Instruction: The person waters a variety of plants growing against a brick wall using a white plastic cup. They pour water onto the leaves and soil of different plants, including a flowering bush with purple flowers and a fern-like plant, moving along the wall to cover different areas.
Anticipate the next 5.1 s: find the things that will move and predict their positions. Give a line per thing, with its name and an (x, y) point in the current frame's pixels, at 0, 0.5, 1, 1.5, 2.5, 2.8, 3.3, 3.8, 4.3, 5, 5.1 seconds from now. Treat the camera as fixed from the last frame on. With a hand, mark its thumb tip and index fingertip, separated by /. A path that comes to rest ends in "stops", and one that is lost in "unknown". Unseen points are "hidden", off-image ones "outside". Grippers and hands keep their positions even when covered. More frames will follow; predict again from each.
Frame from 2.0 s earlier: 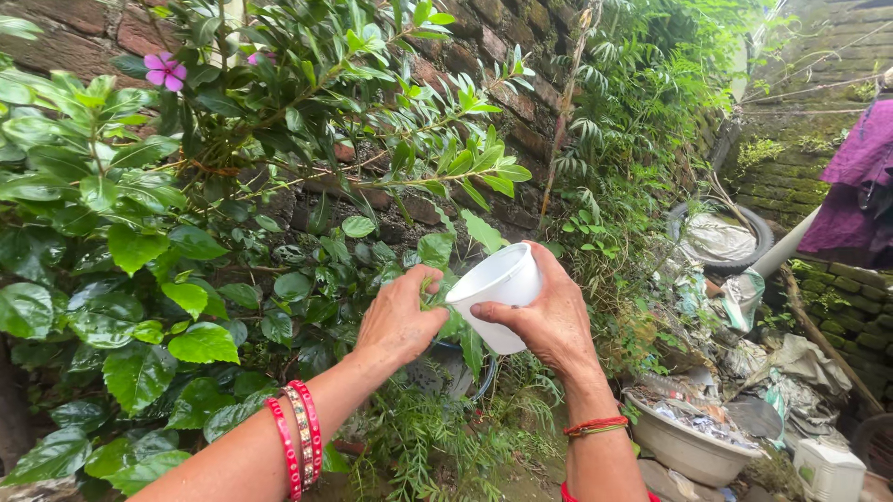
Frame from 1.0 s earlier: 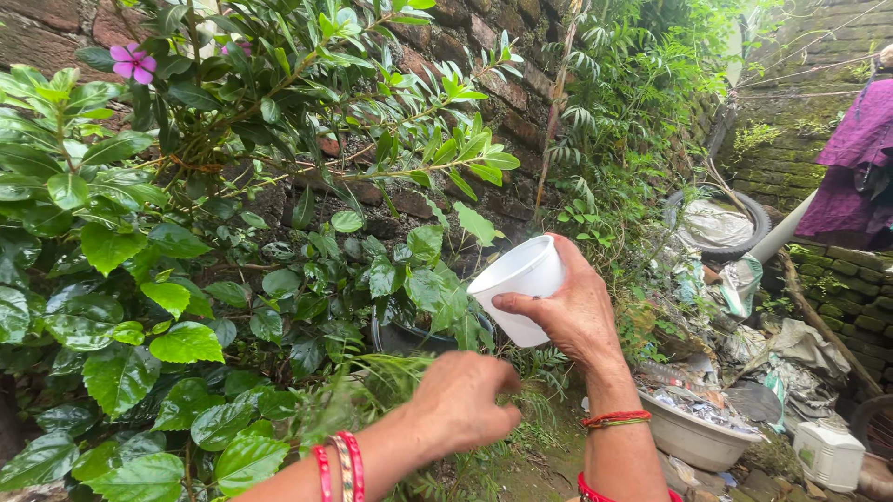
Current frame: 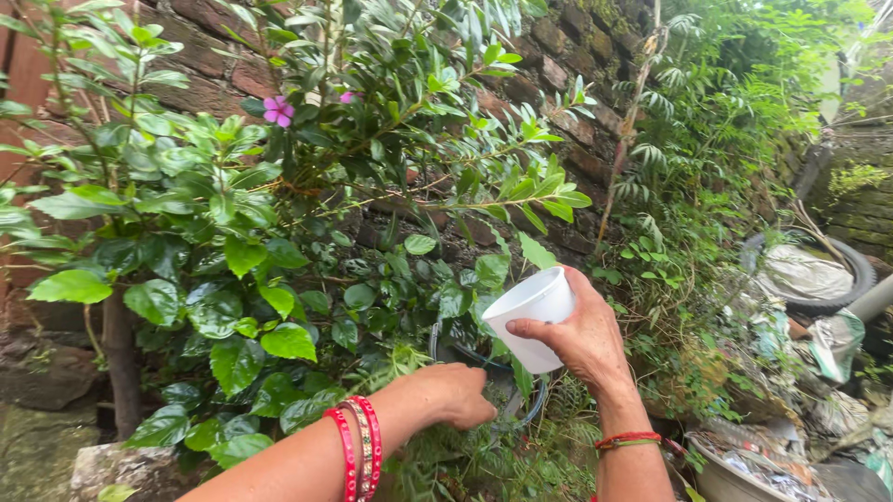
white plastic cup: (534, 318) (522, 318) (533, 338) (529, 357) (524, 367) (521, 366) (534, 370) (548, 367) (574, 356) (628, 364) (628, 371)
left hand: (483, 416)/(470, 393) (513, 496)/(495, 454) outside (439, 390)/(412, 374) (442, 384)/(438, 383) (455, 369)/(454, 381) (473, 382)/(472, 380) (488, 381)/(481, 369) (541, 411)/(542, 386) (555, 428)/(549, 433) (544, 419)/(540, 425)
right hand: (511, 330)/(549, 274) (501, 328)/(545, 270) (512, 344)/(542, 303) (510, 364)/(542, 313) (509, 374)/(537, 324) (504, 376)/(533, 326) (517, 379)/(538, 327) (537, 376)/(560, 329) (561, 363)/(582, 319) (619, 370)/(638, 321) (612, 375)/(633, 327)

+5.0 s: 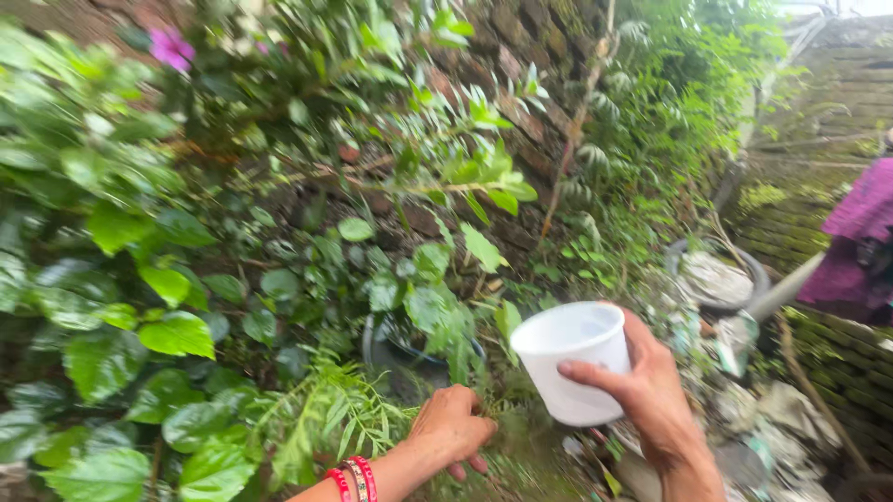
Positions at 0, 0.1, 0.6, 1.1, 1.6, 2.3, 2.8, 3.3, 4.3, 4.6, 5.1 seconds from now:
white plastic cup: (573, 361) (573, 369) (525, 349) (490, 339) (489, 333) (480, 330) (493, 333) stops
left hand: (489, 428)/(482, 431) (478, 418)/(472, 423) (430, 382)/(447, 375) (414, 361)/(430, 362) (408, 358)/(422, 363) (417, 356)/(418, 359) (419, 366)/(429, 365) (426, 368)/(433, 365) stops
right hand: (565, 370)/(586, 314) (557, 374)/(580, 320) (504, 360)/(534, 299) (469, 357)/(508, 277) (466, 353)/(510, 276) (458, 355)/(505, 273) (470, 357)/(518, 278) stops

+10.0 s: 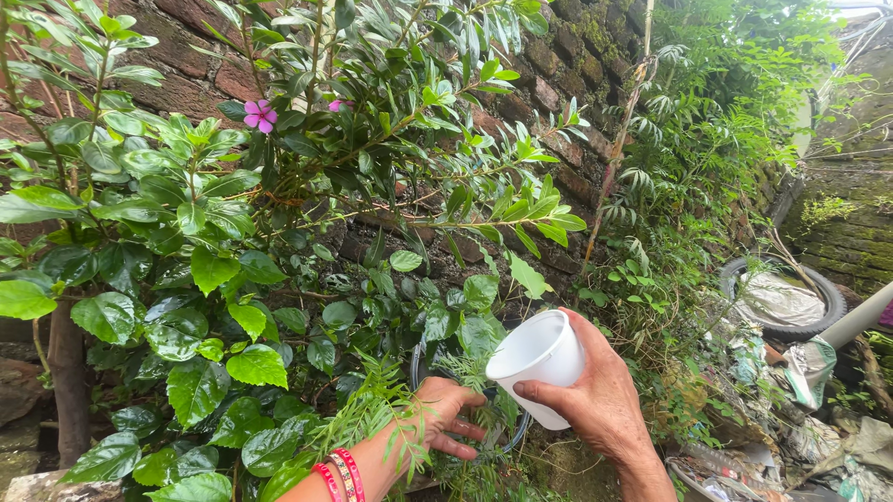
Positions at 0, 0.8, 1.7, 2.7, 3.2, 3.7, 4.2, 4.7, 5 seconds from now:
white plastic cup: (539, 367) (542, 368) (540, 366) (531, 362) (527, 360) (529, 357) (526, 350) (516, 348) (504, 343)
left hand: (483, 396)/(482, 403) (471, 400)/(479, 399) (482, 391)/(478, 397) (473, 378)/(474, 384) (471, 374)/(472, 372) (468, 359)/(470, 352) (459, 352)/(465, 346) (453, 346)/(456, 337) (446, 339)/(449, 330)
right hand: (514, 386)/(559, 309) (519, 386)/(566, 310) (515, 385)/(559, 311) (507, 380)/(549, 309) (507, 382)/(554, 303) (505, 380)/(556, 302) (506, 377)/(557, 298) (495, 373)/(548, 296) (483, 367)/(535, 290)

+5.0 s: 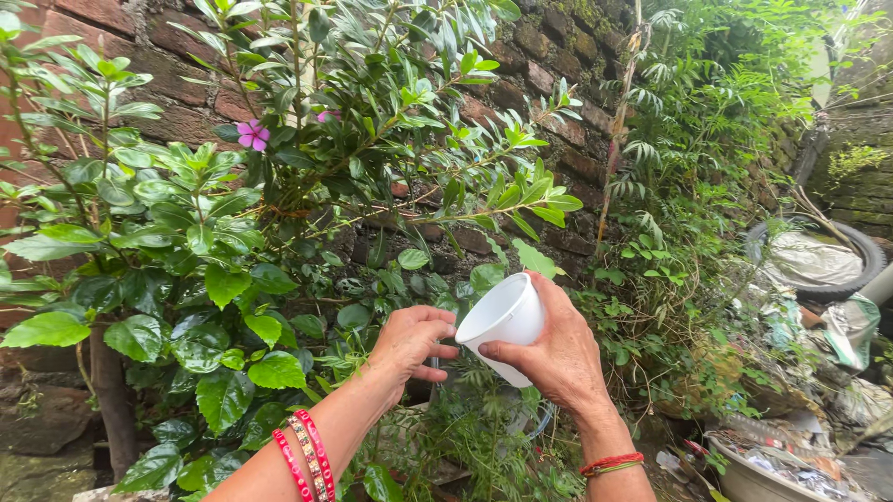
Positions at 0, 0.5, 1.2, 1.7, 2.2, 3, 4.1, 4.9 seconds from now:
white plastic cup: (504, 328) (483, 325) (454, 315) (429, 311) (423, 308) (402, 302) (359, 300) (326, 286)
left hand: (450, 329)/(454, 321) (439, 323)/(444, 318) (420, 307)/(420, 301) (398, 303)/(395, 297) (388, 295)/(385, 291) (366, 283)/(375, 287) (320, 284)/(334, 289) (280, 253)/(295, 259)
right hand: (484, 353)/(531, 274) (463, 346)/(514, 267) (432, 333)/(487, 265) (411, 329)/(463, 260) (398, 318)/(457, 256) (377, 313)/(434, 250) (331, 313)/(400, 246) (299, 301)/(366, 232)

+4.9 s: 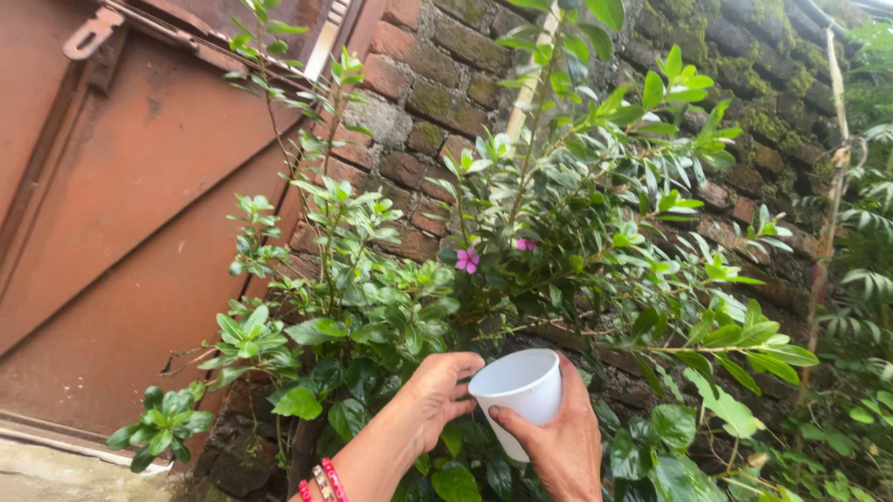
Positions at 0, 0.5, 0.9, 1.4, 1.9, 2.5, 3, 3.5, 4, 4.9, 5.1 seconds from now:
white plastic cup: (519, 400) (511, 395) (507, 392) (503, 389) (507, 386) (501, 381) (493, 383) (499, 381) stops
left hand: (478, 358)/(485, 364) (472, 368)/(474, 373) (432, 342)/(442, 333) (417, 364)/(404, 355) (421, 365)/(439, 369) (438, 396)/(421, 372) (438, 412)/(436, 372) (449, 415)/(445, 381) (451, 417)/(447, 384) stops
right hand: (495, 411)/(560, 350) (487, 405)/(553, 347) (481, 399)/(545, 343) (476, 396)/(539, 339) (480, 392)/(544, 339) (475, 390)/(540, 333) (468, 399)/(529, 332) (473, 400)/(536, 331) (478, 403)/(539, 329) stops

